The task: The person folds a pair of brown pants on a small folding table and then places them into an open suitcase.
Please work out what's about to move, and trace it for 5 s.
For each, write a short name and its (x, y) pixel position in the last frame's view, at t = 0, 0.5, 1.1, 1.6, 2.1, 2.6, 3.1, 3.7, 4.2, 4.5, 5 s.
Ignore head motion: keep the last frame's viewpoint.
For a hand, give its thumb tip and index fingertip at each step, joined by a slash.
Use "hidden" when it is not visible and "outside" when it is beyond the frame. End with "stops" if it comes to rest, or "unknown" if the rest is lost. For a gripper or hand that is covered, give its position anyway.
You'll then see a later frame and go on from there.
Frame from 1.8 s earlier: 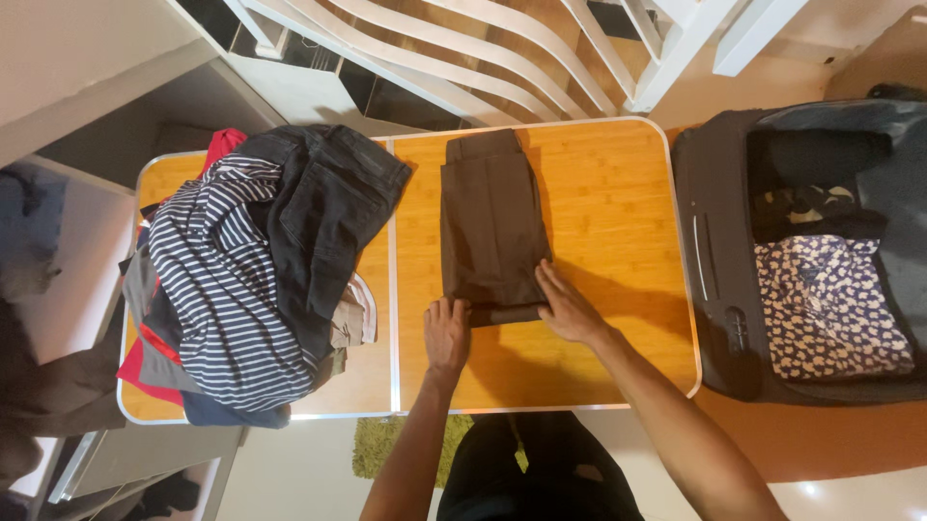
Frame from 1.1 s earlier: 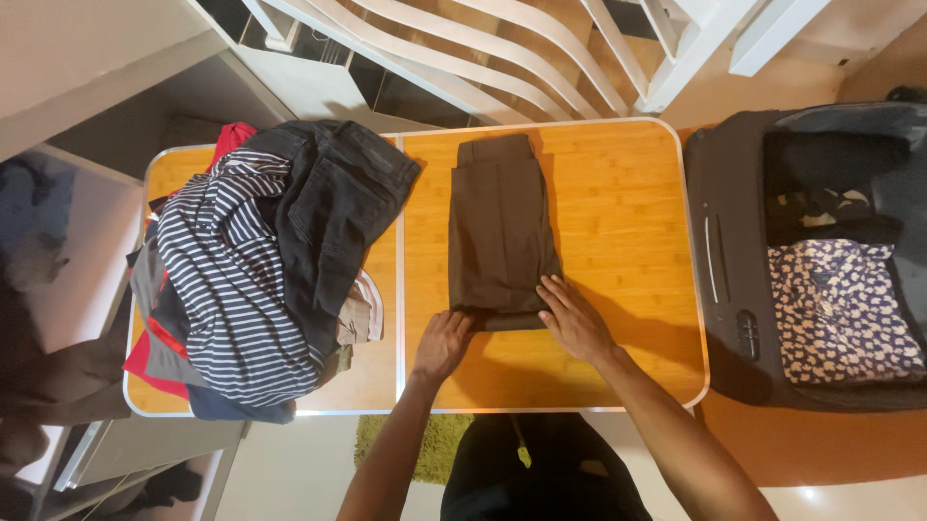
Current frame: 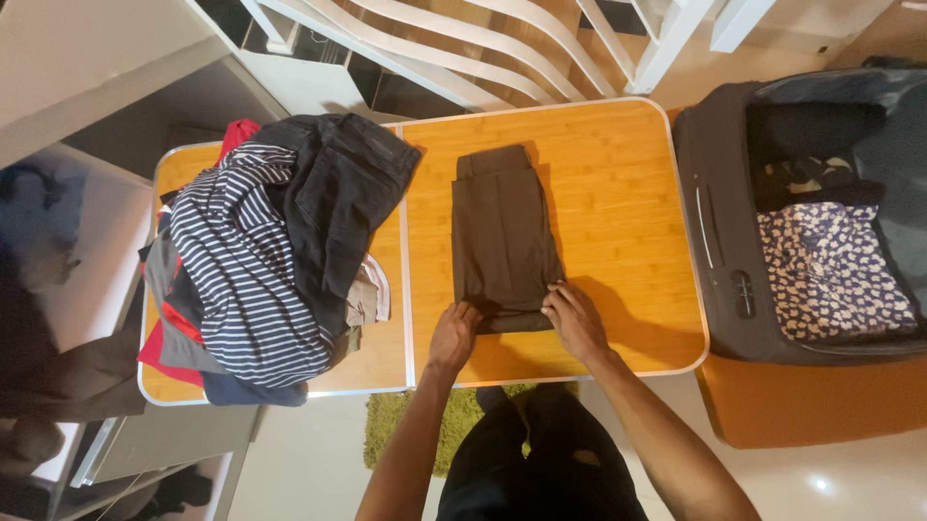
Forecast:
brown pants: (505, 242) (502, 238) (505, 239) (504, 233) (504, 229) (500, 229) (502, 224) (501, 223) (500, 222) (499, 235) (500, 247)
left hand: (475, 319)/(477, 319) (476, 309)/(472, 306) (472, 332)/(480, 315) (476, 309)/(476, 302) (478, 313)/(480, 303) (476, 309)/(477, 300) (472, 287)/(470, 282) (471, 280)/(465, 273) (487, 300)/(466, 269) (484, 312)/(468, 282) (468, 298)/(461, 298)
right hand: (546, 307)/(551, 303) (543, 315)/(551, 307) (542, 303)/(550, 301) (543, 322)/(550, 297) (533, 280)/(555, 267) (536, 283)/(539, 274) (535, 279)/(541, 277) (532, 288)/(542, 279) (539, 293)/(539, 272) (542, 296)/(542, 283) (538, 292)/(544, 288)

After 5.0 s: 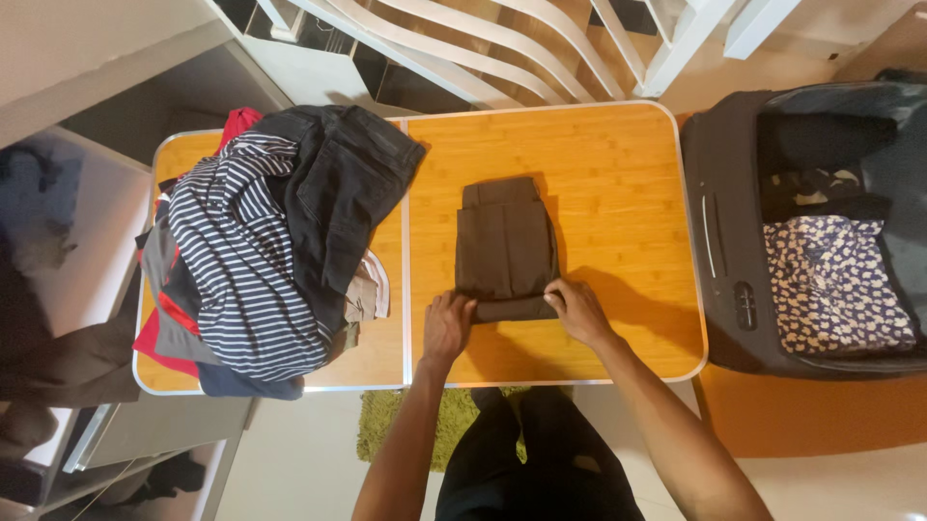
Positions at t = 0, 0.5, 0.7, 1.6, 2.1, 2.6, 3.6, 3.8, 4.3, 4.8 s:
brown pants: (507, 250) (511, 253) (505, 245) (503, 231) (497, 225) (495, 217) (492, 197) (493, 197) (500, 194) (485, 211)
left hand: (473, 301)/(465, 301) (477, 294)/(463, 292) (480, 292)/(469, 287) (477, 275)/(481, 264) (467, 244)/(466, 246) (481, 249)/(473, 231) (485, 222)/(473, 196) (484, 217)/(475, 194) (486, 203)/(472, 182) (476, 230)/(483, 229)
right hand: (544, 297)/(550, 293) (550, 324)/(549, 300) (547, 303)/(546, 283) (540, 269)/(551, 248) (530, 260)/(533, 240) (528, 233)/(531, 236) (507, 204)/(511, 200) (506, 204)/(513, 198) (497, 220)/(504, 186) (501, 220)/(513, 204)

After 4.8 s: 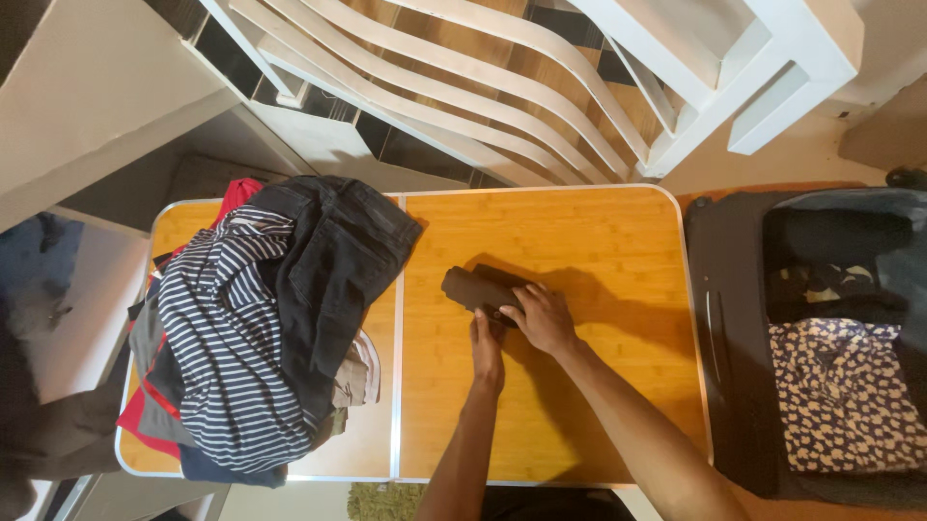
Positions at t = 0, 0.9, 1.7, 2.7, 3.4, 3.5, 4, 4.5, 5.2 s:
brown pants: (488, 294) (517, 374) (541, 419) (649, 440) (753, 461) (758, 464) (793, 476) (795, 489) (912, 461)
left hand: (478, 314)/(486, 307) (472, 359)/(514, 342) (532, 413)/(550, 400) (634, 429)/(640, 405) (729, 471)/(744, 433) (739, 476)/(756, 443) (784, 511)/(687, 379) (766, 489)/(745, 412) (831, 429)/(813, 401)
right hand: (504, 309)/(517, 290) (541, 375)/(525, 382) (582, 471)/(591, 446) (682, 469)/(691, 459) outside/(812, 468) outside/(812, 470) outside/(836, 464) outside/(835, 472) outside

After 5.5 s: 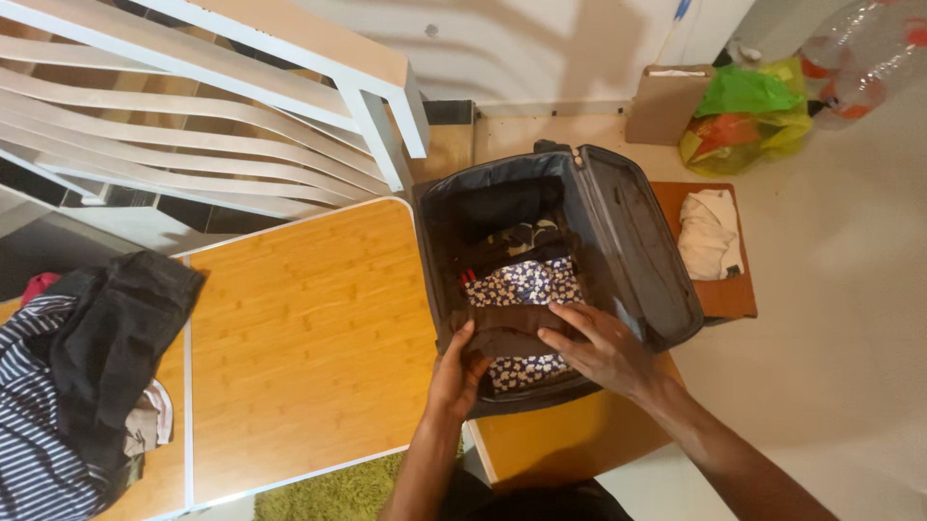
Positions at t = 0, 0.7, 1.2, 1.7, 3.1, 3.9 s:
brown pants: (514, 330) (536, 280) (509, 245) (507, 253) (513, 243) (518, 241)
left hand: (469, 326)/(476, 321) (502, 314)/(494, 262) (486, 252)/(474, 236) (483, 245)/(458, 246) (480, 250)/(462, 239) (504, 290)/(482, 256)
right hand: (562, 351)/(543, 332) (569, 297)/(556, 259) (538, 255)/(532, 215) (527, 249)/(529, 227) (535, 251)/(537, 225) (551, 270)/(546, 237)

